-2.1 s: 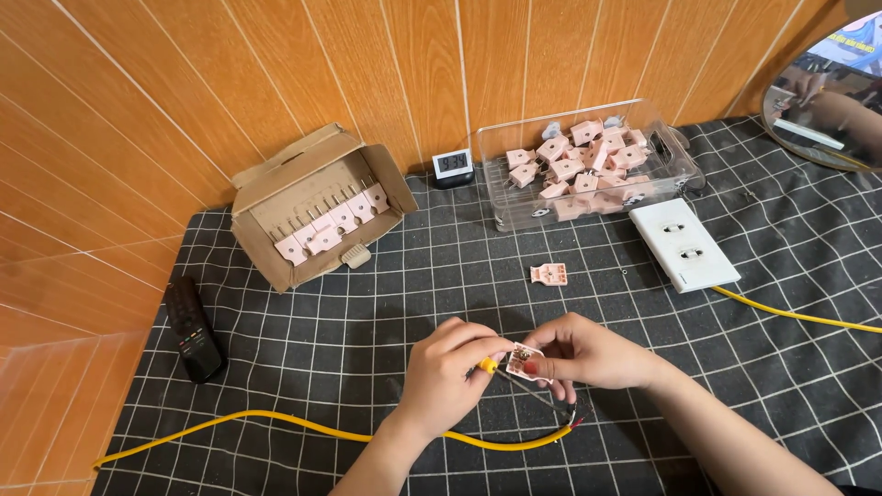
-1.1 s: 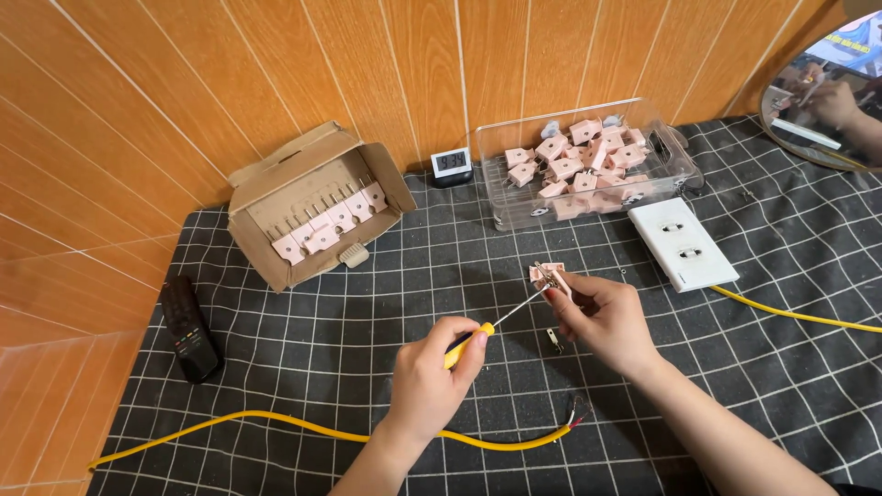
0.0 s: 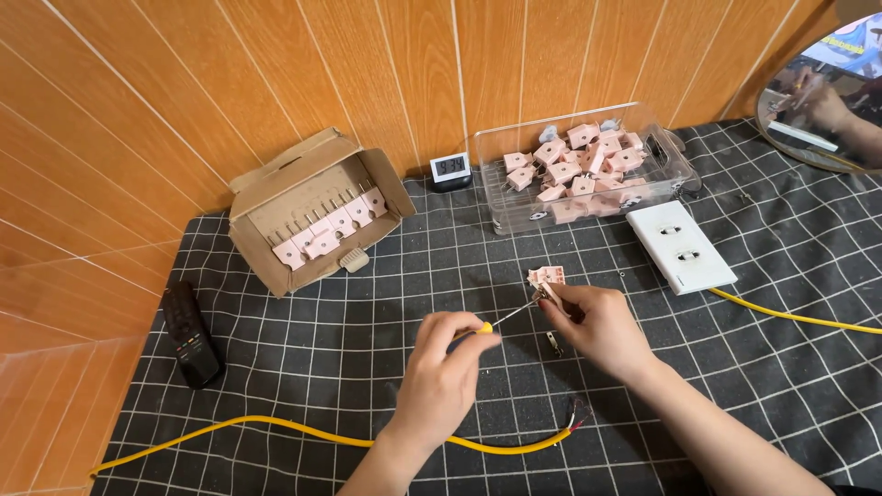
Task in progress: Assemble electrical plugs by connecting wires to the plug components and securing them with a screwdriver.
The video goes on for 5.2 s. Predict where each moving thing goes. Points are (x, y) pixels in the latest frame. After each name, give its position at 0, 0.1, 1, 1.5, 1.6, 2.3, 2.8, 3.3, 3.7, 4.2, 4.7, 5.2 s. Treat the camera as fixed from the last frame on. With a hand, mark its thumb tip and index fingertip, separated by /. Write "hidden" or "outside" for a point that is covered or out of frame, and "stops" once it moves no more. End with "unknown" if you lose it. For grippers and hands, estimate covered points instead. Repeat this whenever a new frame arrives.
yellow and blue screwdriver: (485, 328) (484, 329) (476, 331) (478, 323) (474, 321) (494, 359) (490, 385) (485, 373) (466, 364) (465, 378) (475, 392) (468, 315)
pink plug body with prongs: (549, 295) (549, 295) (548, 295) (553, 298) (563, 302) (532, 331) (531, 333) (528, 323) (532, 327) (527, 326) (522, 356) (532, 311)
metal plug prong: (553, 340) (553, 340) (553, 340) (553, 340) (553, 340) (517, 352) (516, 358) (503, 342) (502, 348) (503, 340) (508, 353) hidden
left hand: (477, 342)/(497, 337) (491, 346)/(476, 305) (487, 340)/(494, 320) (472, 333)/(483, 310) (469, 330)/(476, 308) (487, 349)/(493, 326) (494, 354)/(499, 344) (499, 356)/(503, 335) (498, 353)/(514, 333) (485, 343)/(495, 337) (490, 349)/(504, 346) (474, 337)/(470, 306)
right hand: (544, 304)/(566, 319) (544, 305)/(557, 315) (545, 305)/(568, 323) (547, 305)/(554, 320) (557, 303)/(566, 327) (529, 326)/(520, 342) (523, 330)/(518, 345) (531, 323)/(507, 333) (535, 328)/(504, 338) (528, 329)/(510, 335) (519, 354)/(521, 375) (531, 324)/(522, 325)

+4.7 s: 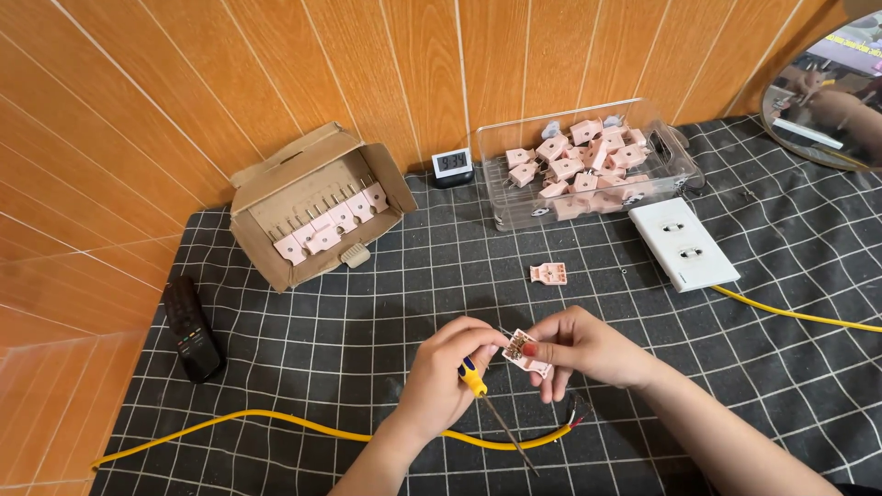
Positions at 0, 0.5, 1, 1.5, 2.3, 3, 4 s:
yellow and blue screwdriver: (478, 389) (472, 312) (488, 332) (486, 329) (480, 323) (476, 318) (438, 321)
pink plug body with prongs: (525, 353) (536, 308) (558, 285) (556, 284) (553, 280) (571, 276) (532, 309)
pink plug cover: (550, 273) (550, 273) (550, 273) (550, 273) (550, 273) (550, 273) (504, 345)
left hand: (493, 346)/(507, 343) (478, 333)/(474, 302) (486, 343)/(481, 325) (487, 341)/(481, 324) (474, 328)/(477, 320) (477, 331)/(485, 313) (496, 351)/(502, 342)
right hand: (523, 351)/(524, 372) (535, 321)/(526, 322) (550, 294)/(546, 299) (552, 297)/(551, 295) (550, 296)/(553, 303) (562, 282)/(559, 288) (531, 312)/(512, 313)

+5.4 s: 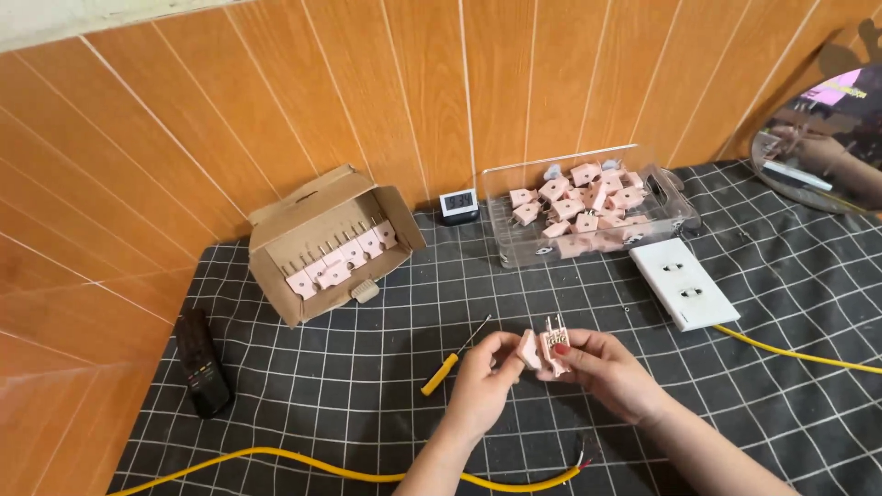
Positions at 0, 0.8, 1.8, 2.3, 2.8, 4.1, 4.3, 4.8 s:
pink plug body with prongs: (555, 346) (555, 349) (550, 354) (542, 352) (510, 337) (526, 350) (535, 360) (539, 367)
pink plug cover: (528, 350) (530, 342) (543, 363) (541, 357) (511, 343) (528, 354) (537, 363) (541, 371)
left hand: (528, 351)/(533, 350) (540, 369)/(527, 318) (548, 380)/(547, 335) (537, 360)/(523, 326) (512, 339)/(508, 332) (526, 347)/(525, 337) (532, 351)/(533, 345) (537, 355)/(543, 352)
right hand: (557, 350)/(534, 345) (550, 354)/(540, 367) (562, 345)/(531, 345) (545, 372)/(535, 328) (569, 347)/(619, 303) (546, 351)/(539, 357) (548, 354)/(533, 357) (547, 358)/(528, 362)

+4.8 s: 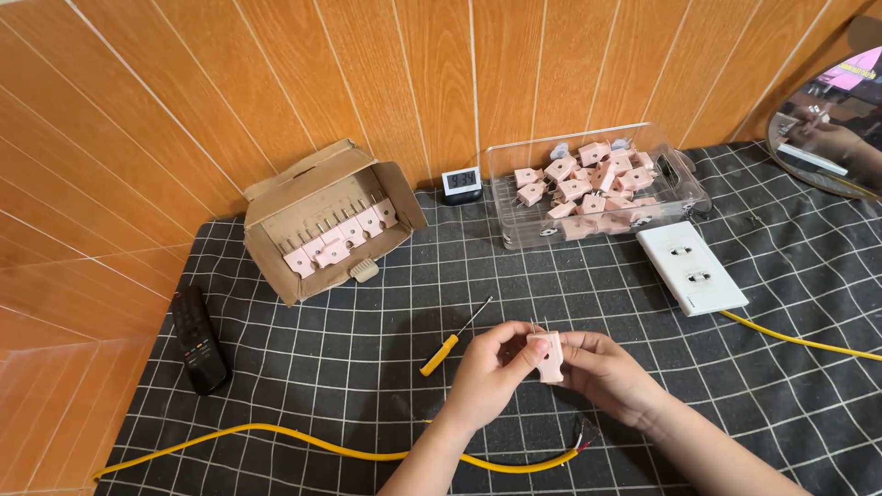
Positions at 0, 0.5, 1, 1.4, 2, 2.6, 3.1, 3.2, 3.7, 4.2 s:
yellow and blue screwdriver: (451, 340) (451, 340) (459, 337) (503, 334) (507, 333) (526, 324) stops
pink plug body with prongs: (546, 354) (537, 345) (577, 302) (589, 291) stops
pink plug cover: (547, 358) (537, 349) (576, 306) (587, 297) (583, 301) stops
left hand: (545, 343)/(551, 339) (540, 340)/(532, 332) (459, 351)/(457, 337) (513, 337)/(501, 333) (519, 336)/(507, 338) (520, 341)/(533, 338) (518, 337)/(533, 328) (518, 335)/(508, 322) (516, 333)/(517, 322) (512, 339)/(529, 337)
right hand: (554, 345)/(533, 349) (541, 370)/(534, 350) (579, 322)/(574, 309) (591, 312)/(584, 300) (580, 320)/(582, 303) stops

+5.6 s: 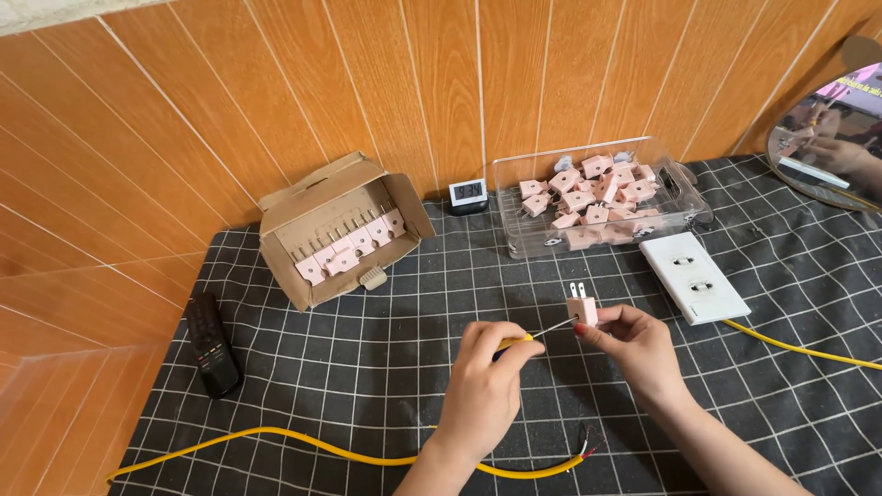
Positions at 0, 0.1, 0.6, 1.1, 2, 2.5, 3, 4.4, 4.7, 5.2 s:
pink plug body with prongs: (586, 310) (591, 305) (588, 308) (588, 307) (589, 307) (598, 299) (600, 290) (579, 316) (604, 296) (606, 290)
pink plug cover: (576, 314) (582, 309) (578, 312) (579, 312) (580, 311) (593, 305) (599, 295) (572, 320) (598, 300) (603, 294)
left hand: (512, 355)/(539, 348) (536, 353)/(523, 317) (520, 342)/(514, 319) (516, 342)/(515, 322) (515, 355)/(529, 359) (518, 353)/(518, 322) (527, 353)/(524, 327) (491, 339)/(521, 327) (514, 348)/(519, 323) (526, 346)/(535, 333)
right hand: (579, 329)/(586, 321) (582, 325)/(590, 314) (580, 326)/(589, 316) (580, 327)/(590, 317) (580, 328)/(590, 320) (590, 319)/(587, 303) (601, 316)/(594, 294) (572, 338)/(580, 327) (591, 317)/(602, 310) (602, 312)/(598, 296)

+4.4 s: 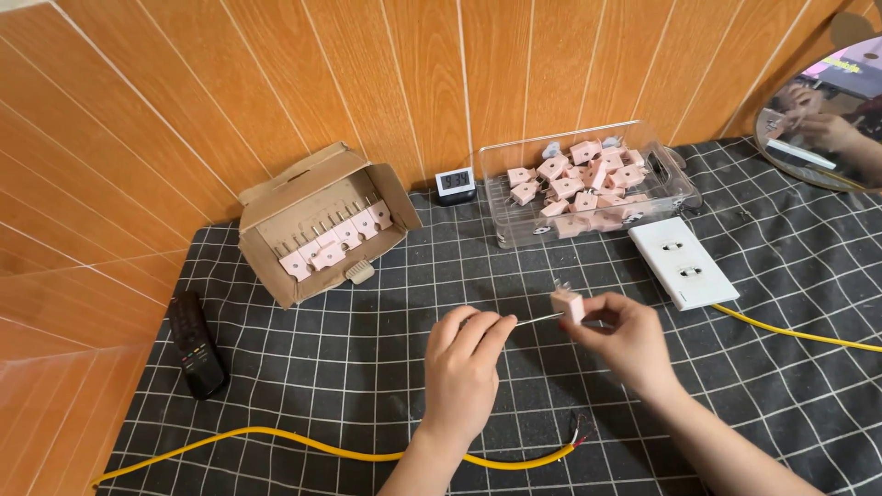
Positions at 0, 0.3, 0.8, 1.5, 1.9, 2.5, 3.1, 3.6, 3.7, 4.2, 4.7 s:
yellow and blue screwdriver: (507, 324) (508, 329) (514, 323) (530, 340) (529, 341) (539, 350) (527, 349) (513, 333) (517, 332) (525, 339) (530, 342)
pink plug body with prongs: (571, 304) (595, 284) (597, 278) (602, 274) (604, 273) (601, 278) (597, 284) (580, 298) (584, 295) (595, 288) (597, 287)
pink plug cover: (564, 309) (589, 288) (594, 282) (600, 279) (602, 279) (599, 283) (590, 289) (573, 302) (577, 299) (588, 292) (590, 291)
left hand: (481, 331)/(512, 319) (505, 340)/(510, 314) (517, 338)/(527, 323) (536, 352)/(545, 347) (537, 353)/(547, 357) (536, 353)/(554, 384) (514, 337)/(549, 366) (507, 342)/(520, 324) (504, 341)/(522, 324) (524, 356)/(524, 334) (532, 356)/(527, 337)
right hand: (564, 327)/(572, 316) (583, 305)/(593, 298) (593, 300)/(589, 284) (598, 297)/(596, 280) (600, 296)/(599, 280) (598, 301)/(593, 283) (589, 310)/(597, 289) (571, 319)/(576, 304) (576, 318)/(582, 305) (582, 309)/(597, 301) (584, 307)/(597, 301)

